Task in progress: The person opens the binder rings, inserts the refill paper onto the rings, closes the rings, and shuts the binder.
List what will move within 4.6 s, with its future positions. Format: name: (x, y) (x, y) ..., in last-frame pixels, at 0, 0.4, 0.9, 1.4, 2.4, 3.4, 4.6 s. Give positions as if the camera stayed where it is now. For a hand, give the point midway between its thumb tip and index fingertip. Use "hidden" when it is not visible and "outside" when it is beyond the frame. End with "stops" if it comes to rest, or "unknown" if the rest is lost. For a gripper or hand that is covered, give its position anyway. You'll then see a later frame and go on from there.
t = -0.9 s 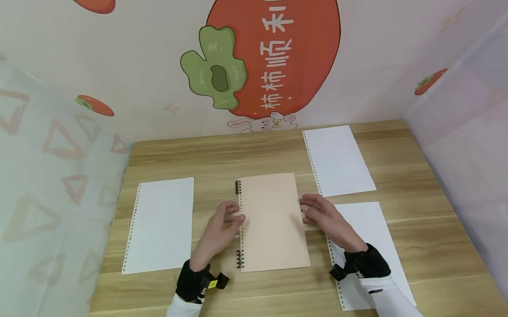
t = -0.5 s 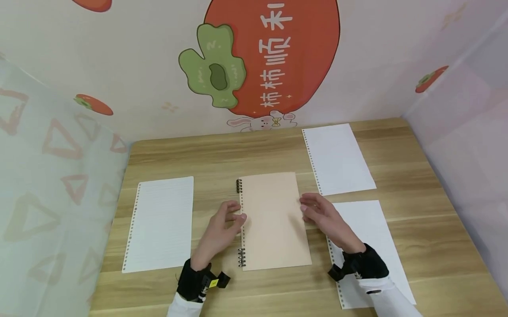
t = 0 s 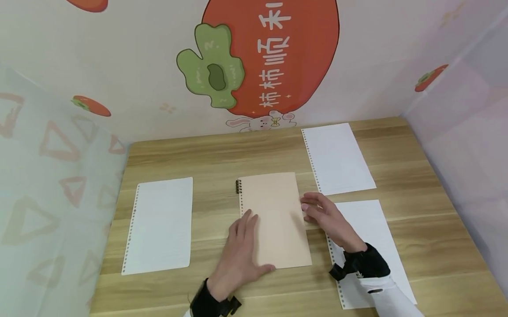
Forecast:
tan loose-leaf ring binder: (273, 220) (274, 219) (279, 219) (286, 218) (282, 220) (275, 223) (256, 223)
left hand: (261, 241) (266, 248) (268, 249) (272, 242) (256, 219) (237, 207) (195, 212)
right hand: (300, 202) (300, 201) (302, 200) (307, 200) (282, 195) (253, 216) (283, 242)

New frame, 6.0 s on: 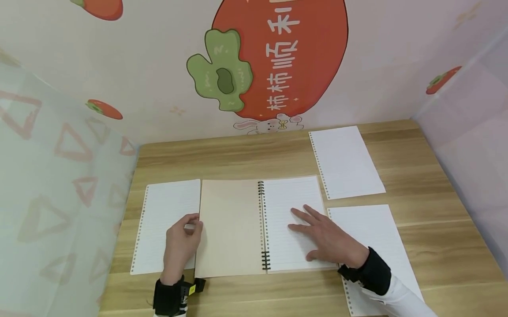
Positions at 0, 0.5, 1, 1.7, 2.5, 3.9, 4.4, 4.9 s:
left hand: (196, 220) (197, 222) (198, 223) (198, 223) (212, 206) (253, 183) stops

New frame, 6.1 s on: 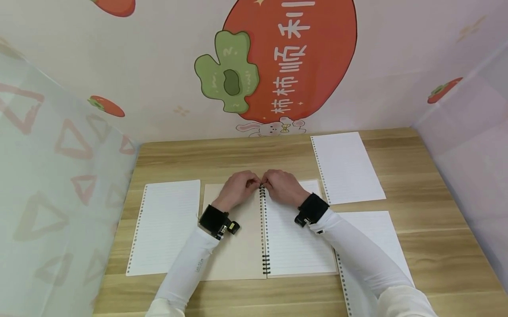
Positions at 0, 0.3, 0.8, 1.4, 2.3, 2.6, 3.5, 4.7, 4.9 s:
left hand: (256, 186) (256, 186) (255, 186) (256, 186) (256, 192) (257, 198) stops
right hand: (260, 185) (260, 185) (261, 185) (260, 185) (265, 192) (264, 196) (262, 198) stops

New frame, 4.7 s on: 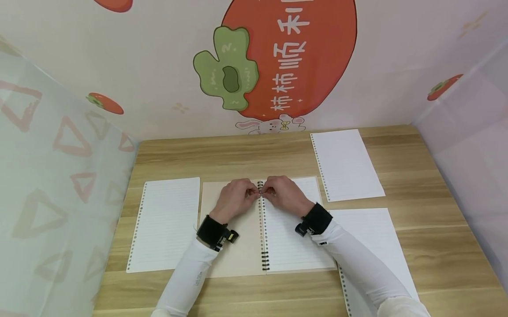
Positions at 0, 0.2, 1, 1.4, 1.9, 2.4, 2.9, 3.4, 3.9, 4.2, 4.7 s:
left hand: (255, 196) (254, 196) (255, 196) (254, 195) (252, 196) (257, 190) (254, 191) (251, 193) (249, 215) (250, 228) (255, 243)
right hand: (259, 195) (259, 195) (259, 195) (260, 194) (262, 194) (259, 191) (261, 191) (264, 192) (271, 209) (271, 223) (264, 245)

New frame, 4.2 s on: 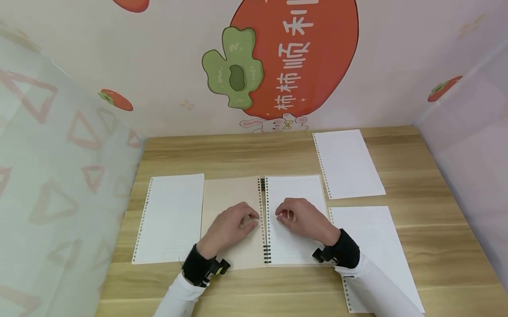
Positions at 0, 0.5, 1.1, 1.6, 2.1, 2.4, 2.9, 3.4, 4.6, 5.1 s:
left hand: (253, 223) (258, 238) (260, 248) stops
right hand: (274, 218) (267, 239) (264, 249) stops

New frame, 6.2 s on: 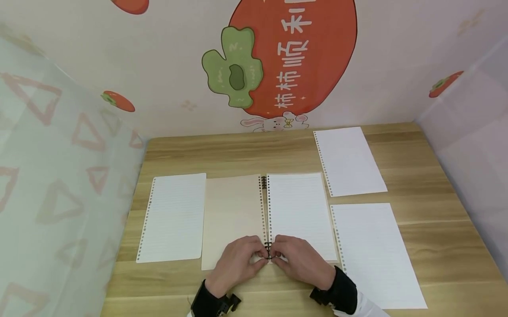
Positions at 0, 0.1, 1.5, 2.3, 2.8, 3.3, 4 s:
left hand: (263, 263) (263, 262) (264, 259) (263, 257) (267, 249) (265, 247) (263, 247)
right hand: (268, 262) (268, 261) (270, 258) (273, 256) (269, 250) (267, 248) (271, 249)

